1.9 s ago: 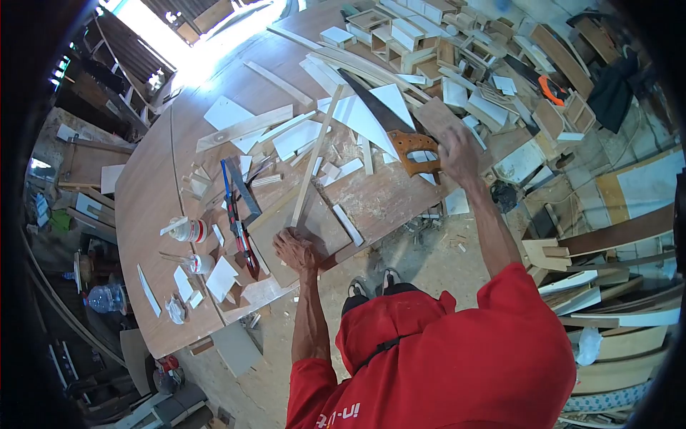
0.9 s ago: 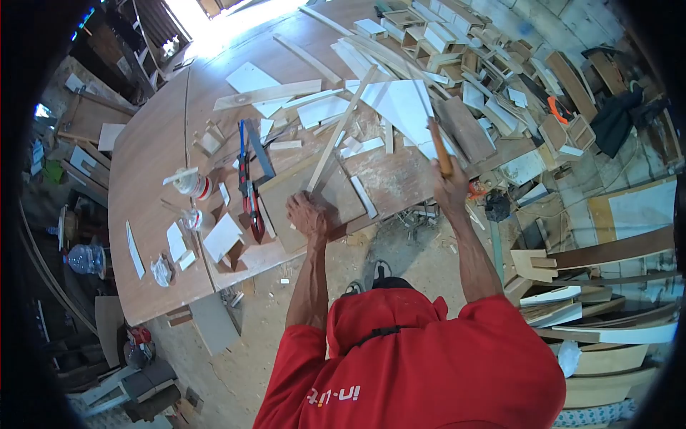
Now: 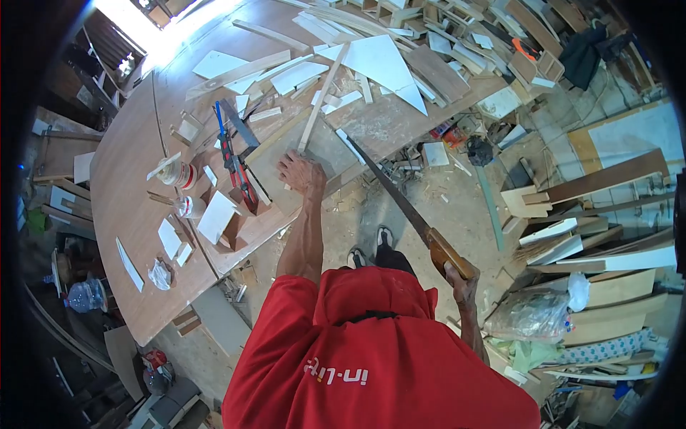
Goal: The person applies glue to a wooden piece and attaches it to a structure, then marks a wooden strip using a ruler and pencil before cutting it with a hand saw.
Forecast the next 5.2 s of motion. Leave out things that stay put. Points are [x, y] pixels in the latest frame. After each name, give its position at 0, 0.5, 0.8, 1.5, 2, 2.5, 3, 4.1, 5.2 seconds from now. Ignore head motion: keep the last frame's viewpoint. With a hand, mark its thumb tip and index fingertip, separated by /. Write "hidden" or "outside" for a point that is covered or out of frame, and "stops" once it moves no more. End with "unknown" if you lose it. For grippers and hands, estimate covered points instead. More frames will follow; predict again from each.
hand saw with wooden handle: [409, 212] [436, 187] [401, 184] [417, 179] [424, 180] [439, 159] [442, 140] [478, 133] [439, 121]
long thin wooden strip: [320, 100] [321, 98] [318, 99] [324, 98] [314, 89] [298, 126] [330, 117] [336, 132] [336, 168]
short white wood offcut: [350, 146] [412, 116] [420, 116] stops
left hand: [304, 159]/[296, 155] [304, 159]/[296, 155] [304, 160]/[295, 155] [305, 159]/[294, 154] [309, 154]/[302, 149] [345, 138]/[339, 132] [368, 140]/[367, 123] [393, 135]/[404, 117] [383, 136]/[384, 116]
right hand: [448, 265]/[450, 271] [460, 243]/[457, 248] [439, 229]/[437, 233] [449, 235]/[448, 245] [455, 241]/[454, 250] [468, 221]/[466, 229] [474, 192]/[473, 199] [497, 186]/[494, 192] [469, 180]/[467, 183]

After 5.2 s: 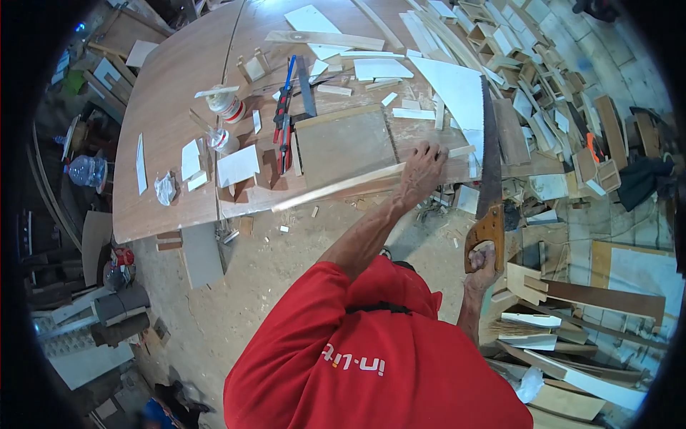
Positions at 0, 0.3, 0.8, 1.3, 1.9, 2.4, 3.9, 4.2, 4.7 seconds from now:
hand saw with wooden handle: [491, 180] [480, 182] [442, 204] [449, 203] [446, 211] stops
long thin wooden strip: [377, 175] [346, 181] [338, 181] [343, 183] [360, 172] stops
left hand: [433, 167]/[444, 150] [403, 164]/[408, 145] [390, 158]/[384, 139] [365, 172]/[362, 162] [387, 170]/[385, 154] [392, 163]/[393, 148] [395, 150]/[388, 145] stops
right hand: [489, 246]/[487, 248] [487, 240]/[483, 244] [465, 253]/[463, 256] [472, 250]/[469, 254] [470, 260]/[469, 263] [466, 269]/[471, 250] [465, 273]/[470, 253] [467, 270]/[473, 249] [466, 267]/[472, 247]

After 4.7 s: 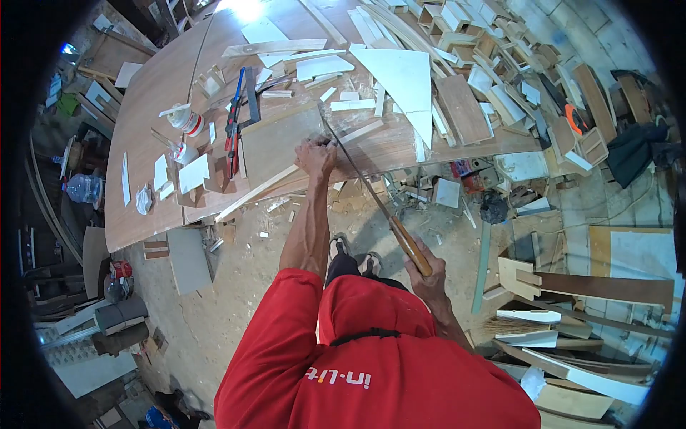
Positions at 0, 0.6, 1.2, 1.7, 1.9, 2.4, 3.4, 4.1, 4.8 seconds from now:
right hand: [408, 259]/[413, 237] [413, 262]/[418, 238] [407, 249]/[412, 224] [412, 271]/[416, 248] [406, 274]/[412, 251] [405, 271]/[410, 247] [403, 268]/[407, 243] [398, 263]/[402, 240] [392, 257]/[397, 236]

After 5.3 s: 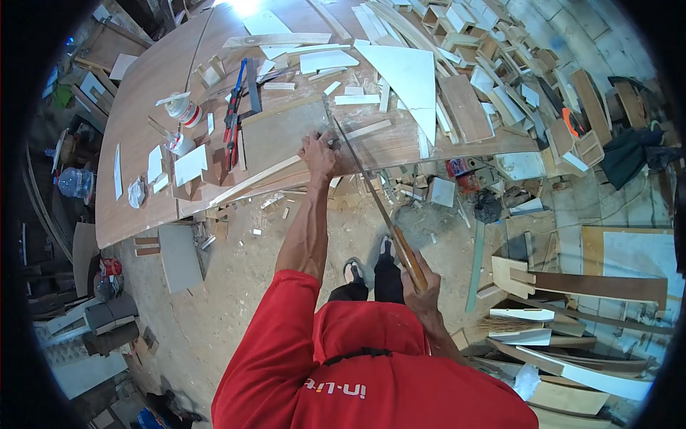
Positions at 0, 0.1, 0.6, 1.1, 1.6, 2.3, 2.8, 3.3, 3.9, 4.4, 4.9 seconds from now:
hand saw with wooden handle: [382, 210] [380, 202] [383, 212] [385, 215] [379, 202] [374, 194] [386, 214] [388, 219] [371, 187] [374, 193] [385, 212]
right hand: [407, 269]/[414, 244] [407, 264]/[413, 238] [409, 275]/[415, 250] [410, 277]/[415, 252] [406, 264]/[411, 240] [404, 261]/[408, 237] [412, 271]/[416, 247] [411, 273]/[413, 252] [401, 253]/[404, 231] [399, 257]/[404, 235] [408, 269]/[414, 246]

